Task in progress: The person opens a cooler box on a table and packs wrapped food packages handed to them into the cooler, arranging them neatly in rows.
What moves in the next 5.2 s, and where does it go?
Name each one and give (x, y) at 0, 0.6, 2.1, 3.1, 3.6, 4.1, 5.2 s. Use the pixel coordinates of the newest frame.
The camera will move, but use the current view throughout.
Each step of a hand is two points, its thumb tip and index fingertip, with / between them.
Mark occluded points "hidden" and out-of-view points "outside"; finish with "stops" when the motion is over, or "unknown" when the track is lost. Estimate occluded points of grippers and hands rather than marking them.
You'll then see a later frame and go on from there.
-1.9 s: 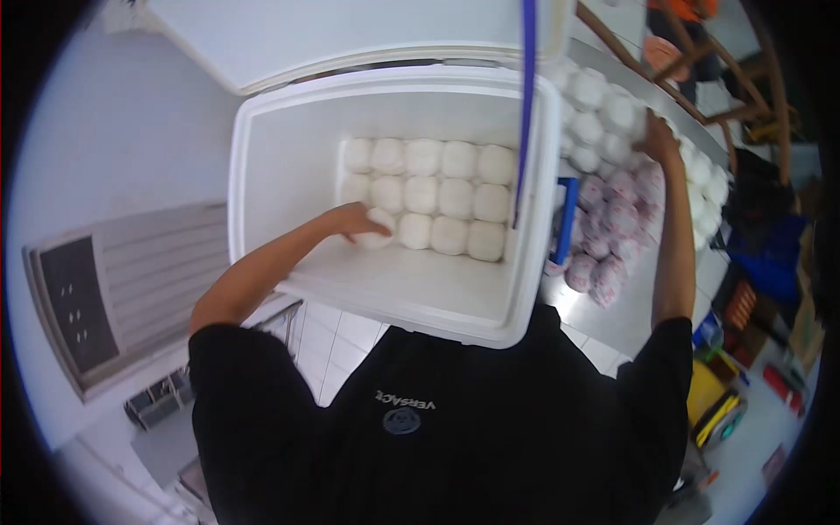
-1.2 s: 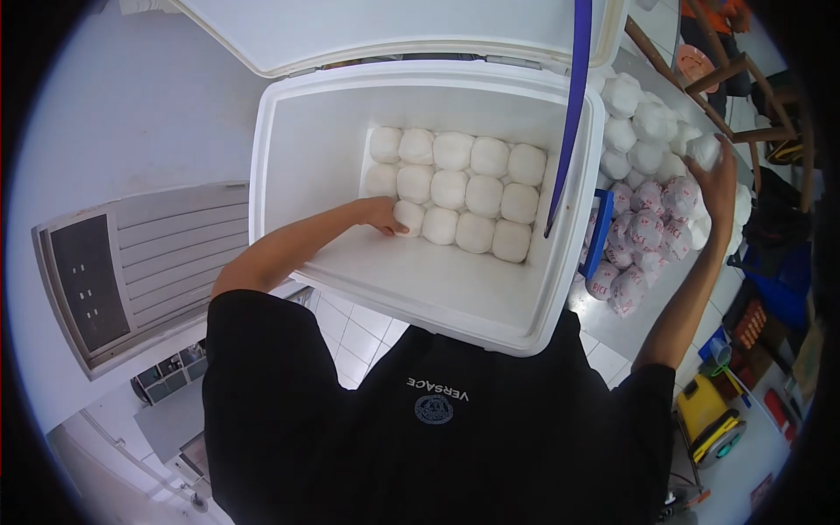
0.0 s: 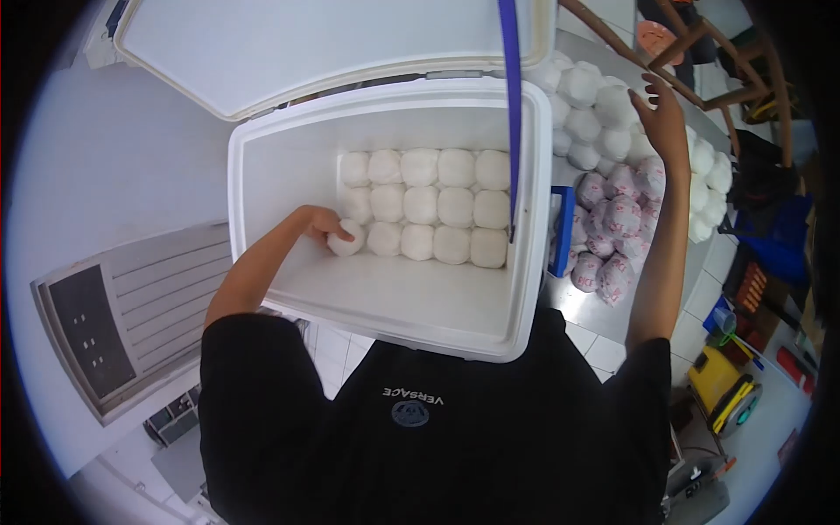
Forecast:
white wrapped food package: hidden (612, 101) (487, 162) stops
white wrapped food package: hidden (582, 87) (580, 84) (441, 214) (490, 202) stops
white wrapped food package: hidden hidden hidden (681, 169) (676, 137) (684, 144) (447, 160)
left hand: (351, 238)/(348, 238) (361, 246)/(349, 237) (481, 152)/(480, 162) (450, 215)/(448, 202) (497, 192)/(482, 188) (472, 193)/(452, 174) (451, 158)/(424, 147)
right hand: (635, 90)/(647, 73) (599, 111)/(613, 85) (574, 99)/(587, 66) (581, 164)/(596, 116) (655, 135)/(686, 129) (670, 151)/(693, 106) (663, 165)/(678, 173)

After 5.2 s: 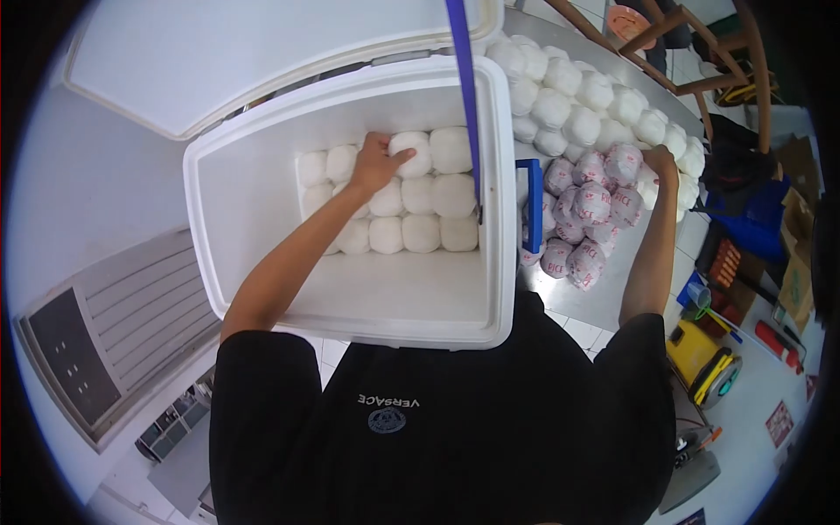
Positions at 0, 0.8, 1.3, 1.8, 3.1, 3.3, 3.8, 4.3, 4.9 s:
white wrapped food package: (651, 168) (581, 132) (350, 163) (375, 154) (376, 165) stops
white wrapped food package: hidden hidden (678, 176) (692, 172) (338, 163) (343, 161) (342, 165) stops
white wrapped food package: hidden hidden hidden hidden (687, 185) (708, 178) (335, 181) (306, 169) (312, 169)
left hand: (413, 152)/(385, 140) (477, 226)/(472, 135) (358, 157)/(358, 155) (379, 154)/(362, 158) (337, 154)/(340, 159) (336, 152)/(323, 161) (335, 180)/(342, 135) (303, 161)/(305, 163) (298, 158)/(286, 149)
right hand: (634, 150)/(649, 157) (540, 189)/(626, 112) (653, 172)/(676, 158) (679, 175)/(708, 164) (676, 182)/(698, 179) (698, 173)/(719, 174) (426, 274)/(425, 194) (687, 183)/(702, 178) (657, 214)/(680, 206)

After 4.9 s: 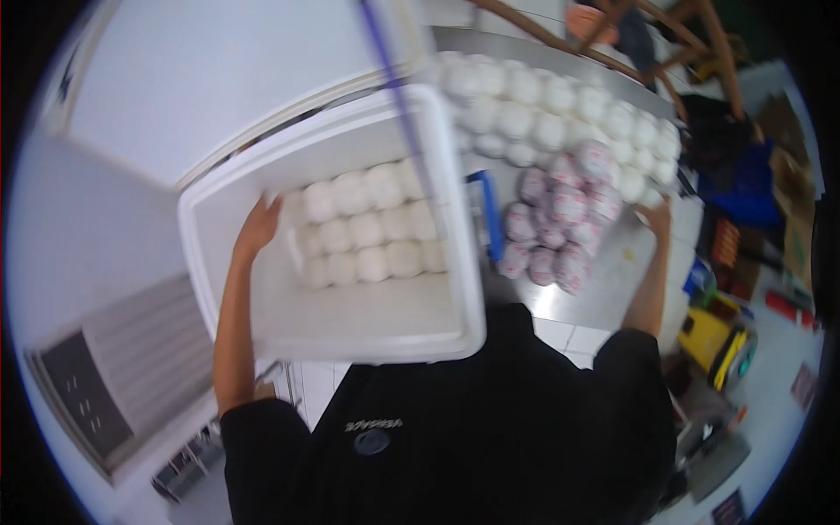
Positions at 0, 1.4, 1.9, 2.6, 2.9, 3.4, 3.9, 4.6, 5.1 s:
white wrapped food package: (650, 203) (266, 214) (273, 212) stops
white wrapped food package: hidden hidden hidden hidden hidden (643, 199) (634, 187) (596, 238) (379, 248)
left hand: (280, 199)/(271, 192) (262, 213)/(267, 219) (256, 207)/(276, 211) (279, 222)/(269, 207) (293, 227)/(280, 206) (300, 229)/(286, 202) (295, 237)/(287, 217) (522, 318)/(513, 211) (394, 239)/(363, 234)
right hand: (639, 206)/(662, 193) (509, 235)/(508, 202) (514, 237)/(513, 207) (538, 231)/(538, 205) (576, 225)/(577, 203) (580, 238)/(582, 216) (642, 175)/(653, 179) (575, 260)/(610, 182) (647, 149)/(667, 135)

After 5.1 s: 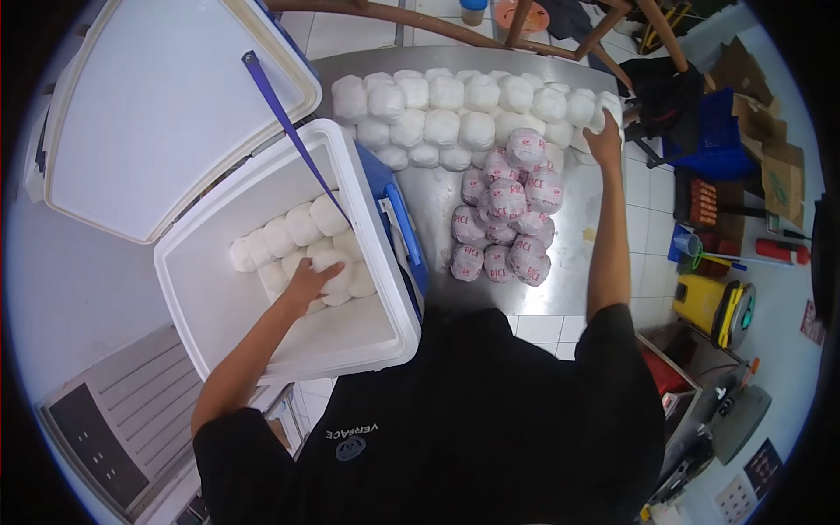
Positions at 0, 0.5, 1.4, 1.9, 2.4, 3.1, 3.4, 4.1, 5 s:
white wrapped food package: (329, 272) (343, 254) stops
white wrapped food package: (601, 121) (582, 109) (296, 252) (314, 260) stops
white wrapped food package: hidden hidden hidden (605, 108) (483, 168) (288, 282) (287, 272) hidden (286, 274)
white wrapped food package: hidden hidden hidden hidden hidden (549, 98) (557, 97) (262, 284) (371, 280)
left hand: (340, 261)/(317, 262) (346, 247)/(331, 247) (280, 257)/(283, 221) (309, 255)/(311, 245) (310, 255)/(295, 229) (293, 280)/(283, 277) (283, 271)/(286, 269) (230, 298)/(260, 238) (387, 278)/(389, 260)
right hand: (586, 124)/(605, 105) (578, 126)/(580, 91) (525, 142)/(539, 79) (595, 115)/(615, 98) (464, 221)/(500, 107) (540, 119)/(536, 82) (548, 110)/(556, 86) (306, 310)/(233, 285) (597, 140)/(604, 131)

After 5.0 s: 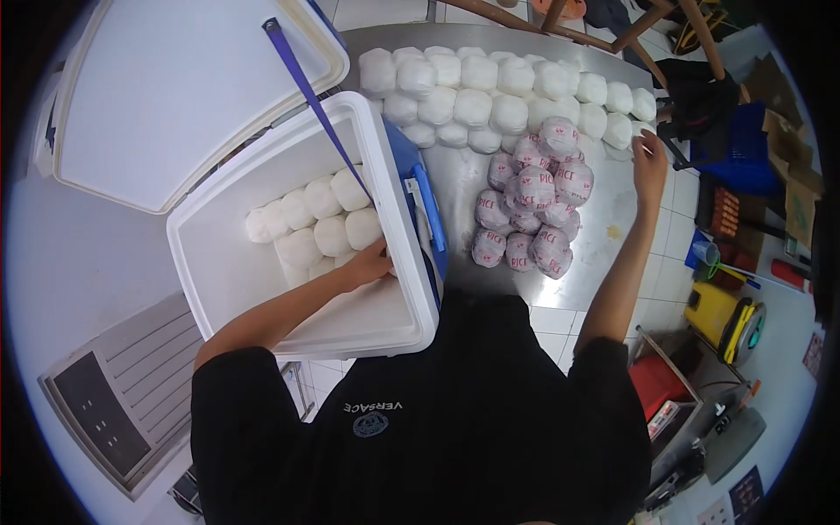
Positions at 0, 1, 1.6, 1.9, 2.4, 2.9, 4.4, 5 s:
white wrapped food package: (390, 260) (407, 256) stops
white wrapped food package: (643, 134) (627, 107) (325, 237) (363, 270) (376, 261) stops
white wrapped food package: hidden hidden (612, 139) (611, 131) (617, 138) (510, 195) (339, 273) (333, 274)
white wrapped food package: hidden hidden hidden (643, 138) (643, 138) hidden (608, 190) (605, 194)
left hand: (406, 259)/(410, 240) (307, 218)/(302, 205) (325, 234)/(332, 221) (368, 265)/(369, 272) (378, 273)/(362, 261) (327, 260)/(344, 217) (338, 274)/(332, 271) (336, 275)/(338, 265)
right hand: (632, 138)/(640, 129) (597, 118)/(613, 97) (595, 115)/(601, 84) (603, 142)/(614, 108) (603, 150)/(618, 125) (463, 257)/(520, 143) (599, 188)/(619, 181) (595, 191)/(614, 182)

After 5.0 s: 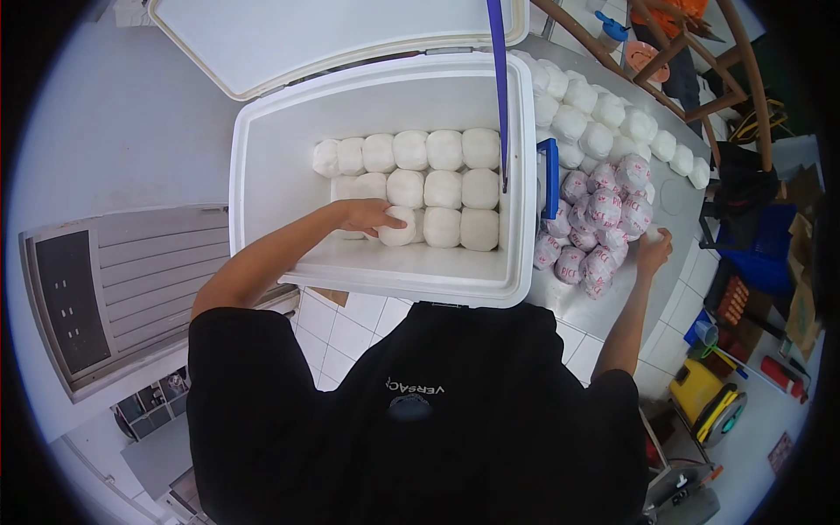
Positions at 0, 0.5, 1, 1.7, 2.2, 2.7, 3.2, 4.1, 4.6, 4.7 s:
white wrapped food package: (652, 236) (653, 237) (656, 240) (362, 190) (355, 232) (365, 232) (371, 224) stops
white wrapped food package: hidden hidden hidden hidden hidden hidden hidden (510, 43) (314, 193) (321, 192)
left hand: (405, 226)/(402, 219) (419, 211)/(418, 209) (400, 241)/(394, 207) (363, 198)/(357, 197) (364, 190)/(361, 204) (367, 182)/(363, 199) (373, 238)/(361, 213) (337, 203)/(316, 184) (242, 219)/(232, 213) (239, 218)/(231, 212)
right hand: (644, 233)/(662, 229) (643, 231)/(661, 229) (648, 236)/(666, 234) (365, 231)/(352, 166) (335, 231)/(365, 207) (362, 239)/(361, 224) (620, 90)/(605, 65) (511, 77)/outside (309, 212)/(309, 182) (322, 204)/(314, 178)

